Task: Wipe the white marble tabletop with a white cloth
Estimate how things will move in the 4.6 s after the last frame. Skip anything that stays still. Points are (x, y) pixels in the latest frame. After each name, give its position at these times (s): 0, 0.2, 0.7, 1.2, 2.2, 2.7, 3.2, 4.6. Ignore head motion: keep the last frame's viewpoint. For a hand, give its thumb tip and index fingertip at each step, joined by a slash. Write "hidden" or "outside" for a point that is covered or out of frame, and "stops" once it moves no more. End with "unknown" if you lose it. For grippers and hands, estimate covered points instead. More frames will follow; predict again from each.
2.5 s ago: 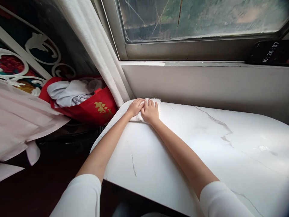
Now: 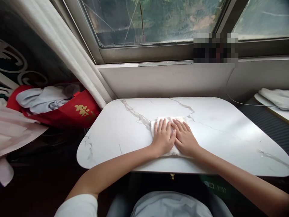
folded white cloth: (171, 136) (170, 125) (170, 106) (187, 135) (192, 106) (208, 130) (232, 149) (251, 152)
left hand: (175, 131)/(170, 122) (173, 119)/(170, 113) (171, 100)/(170, 99) (198, 137)/(191, 122) (193, 99)/(191, 96) (210, 125)/(209, 117) (238, 147)/(232, 132) (259, 151)/(251, 135)
right hand: (172, 133)/(169, 123) (170, 121)/(167, 114) (170, 103)/(168, 99) (188, 134)/(184, 122) (193, 102)/(190, 97) (211, 128)/(210, 115) (237, 143)/(229, 128) (257, 150)/(250, 133)

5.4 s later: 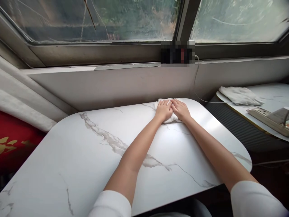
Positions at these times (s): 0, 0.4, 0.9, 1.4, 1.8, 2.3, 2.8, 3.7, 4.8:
folded white cloth: (170, 110) (170, 118) (172, 169) (150, 124) (149, 121) (150, 170) (133, 133) (123, 135) (105, 119)
left hand: (171, 107)/(171, 102) (171, 114)/(171, 108) (175, 168)/(174, 149) (151, 121)/(151, 113) (148, 119)/(149, 112) (150, 167)/(152, 149) (134, 128)/(135, 120) (122, 134)/(124, 124) (100, 115)/(104, 110)
right hand: (173, 105)/(170, 101) (173, 112)/(171, 107) (175, 164)/(170, 144) (152, 117)/(149, 111) (151, 115)/(148, 109) (156, 162)/(149, 145) (135, 126)/(133, 119) (126, 130)/(124, 122) (103, 117)/(105, 109)

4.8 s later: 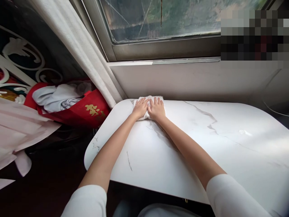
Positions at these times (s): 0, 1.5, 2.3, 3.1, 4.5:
folded white cloth: (149, 108) (125, 119) (118, 132) (132, 121) (160, 159)
left hand: (147, 104)/(149, 100) (122, 112)/(125, 107) (117, 124)/(123, 117) (129, 114)/(133, 109) (158, 152)/(158, 137)
right hand: (149, 106)/(150, 99) (122, 116)/(125, 107) (114, 132)/(121, 119) (129, 120)/(132, 110) (159, 162)/(156, 141)

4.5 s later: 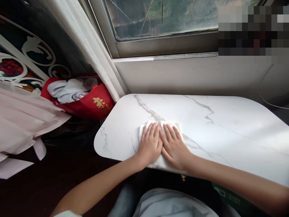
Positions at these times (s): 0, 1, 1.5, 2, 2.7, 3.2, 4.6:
folded white cloth: (161, 143) (170, 107) (201, 161) (200, 120) (200, 110) (250, 164) (248, 114)
left hand: (159, 137)/(159, 125) (170, 102)/(170, 98) (203, 156)/(201, 139) (199, 113)/(199, 107) (200, 104)/(199, 99) (255, 160)/(244, 141) (252, 109)/(245, 102)
right hand: (159, 145)/(157, 128) (171, 106)/(172, 98) (202, 164)/(204, 143) (200, 116)/(198, 106) (202, 107)/(200, 100) (253, 166)/(254, 145) (253, 111)/(244, 103)

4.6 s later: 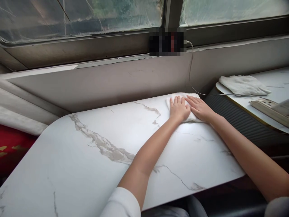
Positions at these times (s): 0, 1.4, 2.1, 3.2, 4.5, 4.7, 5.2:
folded white cloth: (186, 108) (167, 106) (173, 138) (145, 111) (125, 123) (124, 114) (121, 138)
left hand: (187, 104)/(183, 98) (166, 101)/(165, 96) (173, 133)/(171, 121) (143, 108)/(144, 101) (122, 119)/(124, 111) (120, 111)/(122, 104) (117, 135)/(119, 124)
right hand: (188, 106)/(182, 99) (169, 103)/(166, 96) (175, 136)/(170, 121) (147, 109)/(145, 101) (124, 121)/(124, 111) (123, 113)/(122, 105) (120, 137)/(120, 125)

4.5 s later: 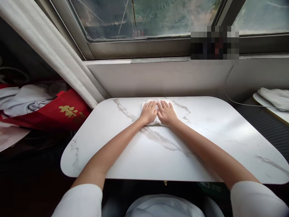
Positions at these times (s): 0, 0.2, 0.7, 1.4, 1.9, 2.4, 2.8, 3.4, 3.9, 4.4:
folded white cloth: (158, 113) (156, 105) (155, 124) (138, 133) (138, 104) (134, 112) (119, 151) (115, 117) (116, 105) (109, 105)
left hand: (156, 109)/(157, 103) (154, 102)/(155, 97) (153, 120)/(154, 113) (137, 129)/(138, 121) (136, 101)/(138, 97) (134, 107)/(137, 103) (113, 149)/(117, 135) (112, 114)/(116, 108) (113, 102)/(116, 98) (106, 102)/(109, 98)
right hand: (159, 111)/(158, 103) (157, 104)/(156, 97) (156, 122)/(155, 112) (139, 133)/(138, 121) (138, 103)/(138, 97) (136, 110)/(137, 102) (114, 155)/(115, 136) (113, 116)/(114, 108) (114, 103)/(115, 98) (107, 104)/(108, 98)

